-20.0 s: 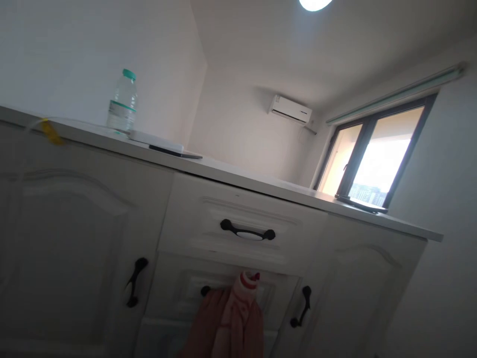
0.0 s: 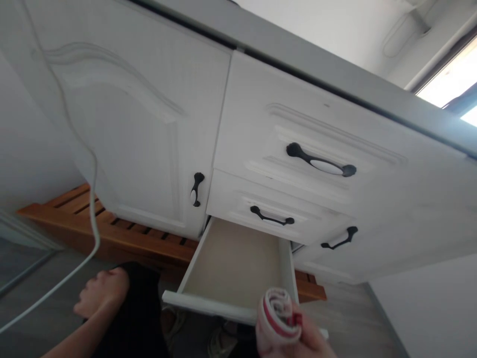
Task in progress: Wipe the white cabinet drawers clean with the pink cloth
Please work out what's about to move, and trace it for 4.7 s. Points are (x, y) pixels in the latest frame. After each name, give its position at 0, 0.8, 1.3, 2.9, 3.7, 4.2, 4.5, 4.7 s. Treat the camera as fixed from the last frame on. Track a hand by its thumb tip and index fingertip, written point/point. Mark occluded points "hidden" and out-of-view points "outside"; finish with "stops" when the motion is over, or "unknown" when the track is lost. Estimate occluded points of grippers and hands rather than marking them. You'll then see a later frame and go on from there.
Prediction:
pink cloth with red trim: (277, 321) (226, 272) (214, 228) (275, 270) (217, 225) (201, 295) (220, 254) (229, 233)
left hand: (114, 269)/(105, 277) (115, 268)/(109, 276) (101, 272)/(99, 280) (106, 272)/(95, 282) (104, 273)/(97, 280) (112, 269)/(103, 277) (105, 269)/(100, 278) (109, 269)/(102, 277)
right hand: (270, 311)/(263, 286) (229, 267)/(224, 262) (216, 223)/(212, 215) (279, 268)/(276, 270) (218, 221)/(213, 221) (211, 297)/(207, 291) unknown

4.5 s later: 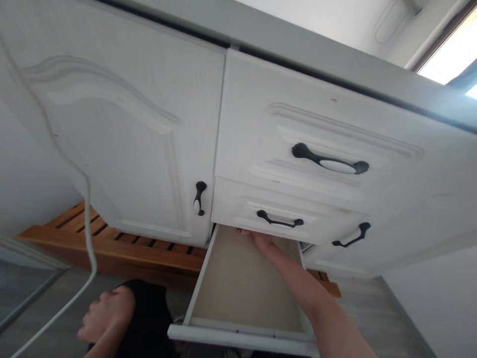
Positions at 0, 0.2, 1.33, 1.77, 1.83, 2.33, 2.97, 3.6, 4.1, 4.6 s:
pink cloth with red trim: (230, 262) (238, 239) (272, 300) (235, 295) (225, 291) (211, 287) (164, 323) outside outside (270, 295)
white drawer with black handle: (250, 290) (250, 290) (250, 290) (250, 290) (250, 290) (250, 290) (250, 290) (250, 290) (250, 290) (261, 266)

